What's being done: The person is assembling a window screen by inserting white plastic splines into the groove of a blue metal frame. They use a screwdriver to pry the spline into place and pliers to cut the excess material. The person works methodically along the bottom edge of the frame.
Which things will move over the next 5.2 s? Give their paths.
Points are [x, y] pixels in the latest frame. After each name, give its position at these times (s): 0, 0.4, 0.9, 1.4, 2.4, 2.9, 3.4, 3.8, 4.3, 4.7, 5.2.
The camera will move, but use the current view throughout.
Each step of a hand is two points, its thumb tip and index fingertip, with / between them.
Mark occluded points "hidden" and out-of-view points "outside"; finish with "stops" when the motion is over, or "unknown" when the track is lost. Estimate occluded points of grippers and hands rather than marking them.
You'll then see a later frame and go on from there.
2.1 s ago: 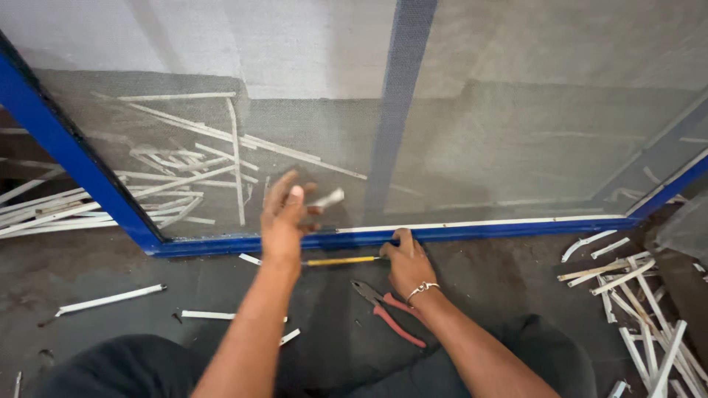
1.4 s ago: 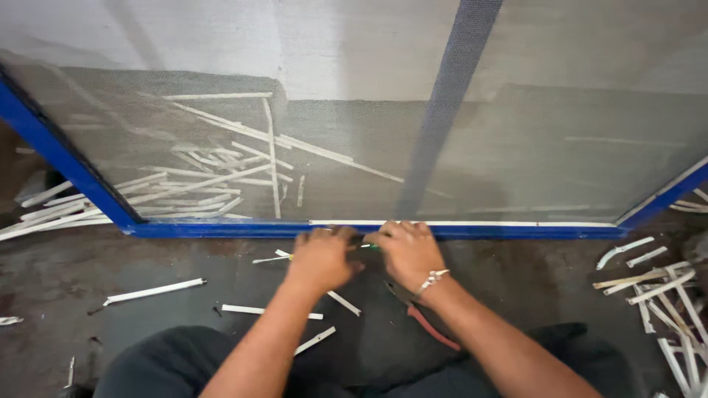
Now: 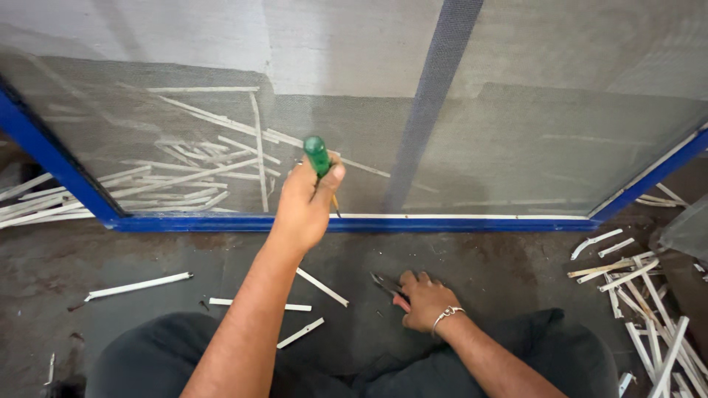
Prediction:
green-handled yellow screwdriver: [325, 179] [318, 176] [340, 172] [359, 166] [361, 157] [337, 182] [349, 277] [400, 283] [423, 227] [416, 251] [409, 250]
red-handled pliers: [400, 297] [404, 296] [445, 227] [475, 117] [418, 291] [411, 297] stops
left hand: [337, 170]/[336, 170] [334, 168]/[325, 162] [365, 182]/[355, 168] [382, 179]/[375, 165] [355, 191]/[358, 179] [302, 216]/[287, 205] [299, 212]/[287, 201] [301, 216]/[287, 204] [301, 217]/[292, 213] stops
right hand: [403, 315]/[405, 285] [408, 315]/[412, 285] [444, 235]/[447, 208] [445, 127]/[443, 87] [406, 261]/[417, 233] [324, 149]/[329, 138] [356, 367]/[362, 360] [433, 330]/[419, 292] [447, 242]/[439, 231] [441, 273]/[433, 257] [431, 266]/[423, 253]

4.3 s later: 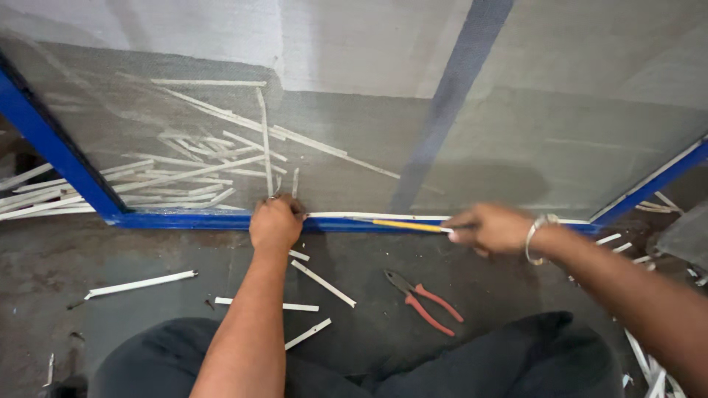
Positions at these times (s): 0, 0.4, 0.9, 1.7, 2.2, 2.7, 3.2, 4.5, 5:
green-handled yellow screwdriver: [431, 228] [422, 252] [413, 250] [417, 231] [415, 235] [387, 196] [435, 250] [393, 255] [393, 255]
medium white spline piece: [356, 216] [357, 215] [354, 214] [358, 216] [359, 216] [358, 207] [357, 214] [462, 237] [445, 242]
left hand: [305, 216]/[296, 211] [304, 215]/[297, 210] [303, 216]/[294, 212] [301, 218]/[292, 213] [304, 219]/[296, 215] [305, 218]/[296, 213] [305, 210]/[298, 211] [496, 274]/[487, 264] [463, 244]/[454, 241]
right hand: [455, 243]/[446, 232] [446, 274]/[437, 258] [434, 267]/[426, 253] [442, 247]/[432, 231] [435, 252]/[435, 237] [419, 202]/[424, 196] [457, 271]/[456, 262] [417, 267]/[404, 254] [402, 258]/[399, 249]

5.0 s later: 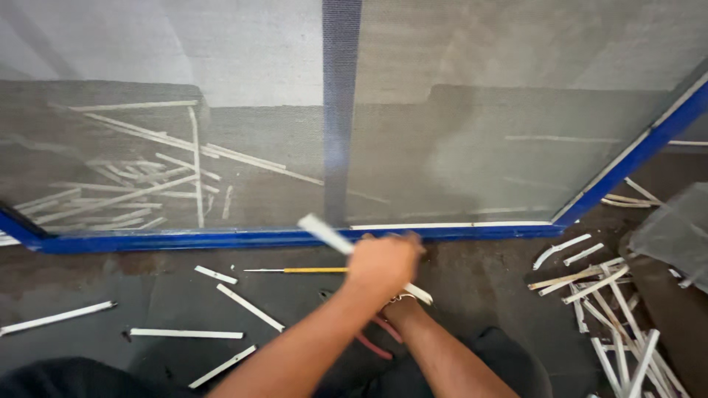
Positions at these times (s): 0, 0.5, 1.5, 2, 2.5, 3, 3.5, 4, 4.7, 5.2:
green-handled yellow screwdriver: [326, 270] [326, 270] [321, 262] [239, 228] [276, 175] [301, 172] [326, 165] [331, 161] [332, 160] [311, 178]
red-handled pliers: [371, 327] [371, 327] [371, 327] [347, 304] [370, 266] [369, 264] [437, 207] [491, 47] [399, 252] [364, 296]
blue-framed window screen: [304, 119] [312, 110] [232, 114] stops
medium white spline piece: [363, 258] [128, 258] stops
left hand: [405, 256]/[398, 252] [275, 244]/[277, 230] [312, 276]/[312, 251] [263, 201]/[254, 211] [300, 146]/[283, 176] [326, 151]/[313, 172] [355, 156]/[339, 170] [355, 154]/[343, 168] [358, 151]/[348, 164] [305, 216]/[292, 203]
right hand: [354, 271]/[352, 262] [366, 278]/[357, 269] [344, 270]/[333, 255] [348, 313]/[363, 295] [371, 276]/[379, 263] [367, 275]/[376, 261] [436, 206]/[434, 196] [422, 102]/[421, 79] [398, 256]/[399, 242] [312, 130]/[314, 112]

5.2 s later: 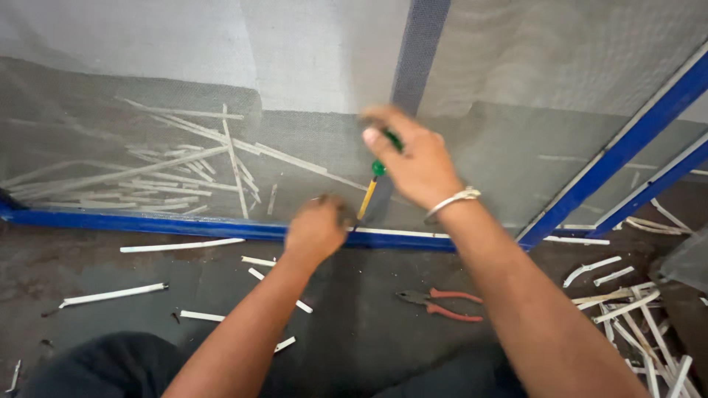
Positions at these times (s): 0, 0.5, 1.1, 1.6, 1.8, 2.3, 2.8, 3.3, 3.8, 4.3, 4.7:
green-handled yellow screwdriver: [373, 182] [369, 251] [379, 307] [443, 259] [438, 270] [436, 253] [432, 261] [430, 262] [426, 271] [408, 226] [427, 243]
left hand: [345, 219]/[333, 206] [309, 232]/[292, 214] [312, 230]/[292, 208] [312, 231]/[293, 211] stops
right hand: [378, 139]/[378, 122] [373, 276]/[370, 268] [381, 377]/[387, 332] [490, 291]/[489, 268] [473, 301]/[479, 284] [469, 271]/[476, 260] [462, 281]/[471, 275] [456, 279]/[459, 268] [453, 292]/[463, 291] [424, 236]/[440, 232] [459, 259]/[455, 246]

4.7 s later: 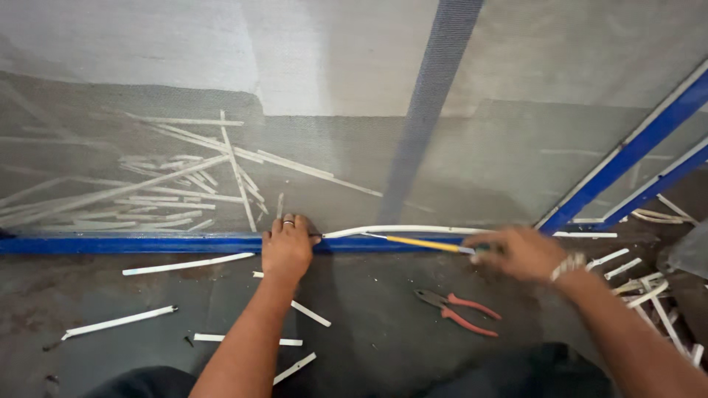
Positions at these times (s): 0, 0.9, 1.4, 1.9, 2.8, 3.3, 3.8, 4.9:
green-handled yellow screwdriver: [439, 245] [373, 192] [436, 267] [436, 248] [432, 244] [414, 234] [376, 205] [396, 306]
long white spline strip: [426, 229] [416, 221] [424, 225] [425, 226] [430, 230] [424, 226] [450, 131] [208, 102]
left hand: [318, 238]/[298, 221] [319, 241]/[299, 228] [322, 239]/[302, 223] [315, 243]/[306, 230] [316, 244]/[307, 235] [315, 244]/[307, 235] [314, 243]/[306, 235] [297, 211]/[285, 209]
right hand: [473, 261]/[467, 247] [329, 129]/[354, 124] [471, 291]/[460, 268] [476, 267]/[466, 249] [462, 253]/[456, 241] [452, 240]/[441, 231] [405, 195]/[394, 187] [416, 251]/[418, 245]

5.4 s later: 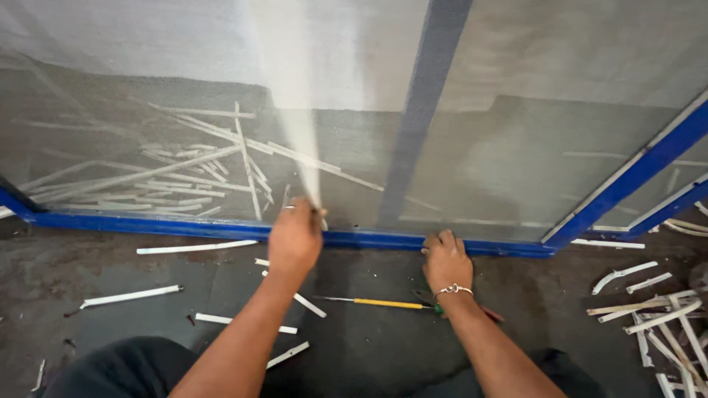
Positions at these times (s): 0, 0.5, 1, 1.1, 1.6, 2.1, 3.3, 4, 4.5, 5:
long white spline strip: [293, 99] [161, 128] [159, 190] [226, 117] [314, 105] [442, 168] [159, 154] [169, 155] [433, 172] [183, 260]
left hand: [310, 212]/[304, 210] [297, 212]/[296, 207] [276, 209]/[276, 213] [304, 213]/[300, 211] [313, 215]/[307, 213] [332, 220]/[326, 217] [288, 212]/[291, 210] [291, 215]/[279, 207] [346, 222]/[348, 212] [235, 243]/[235, 248]

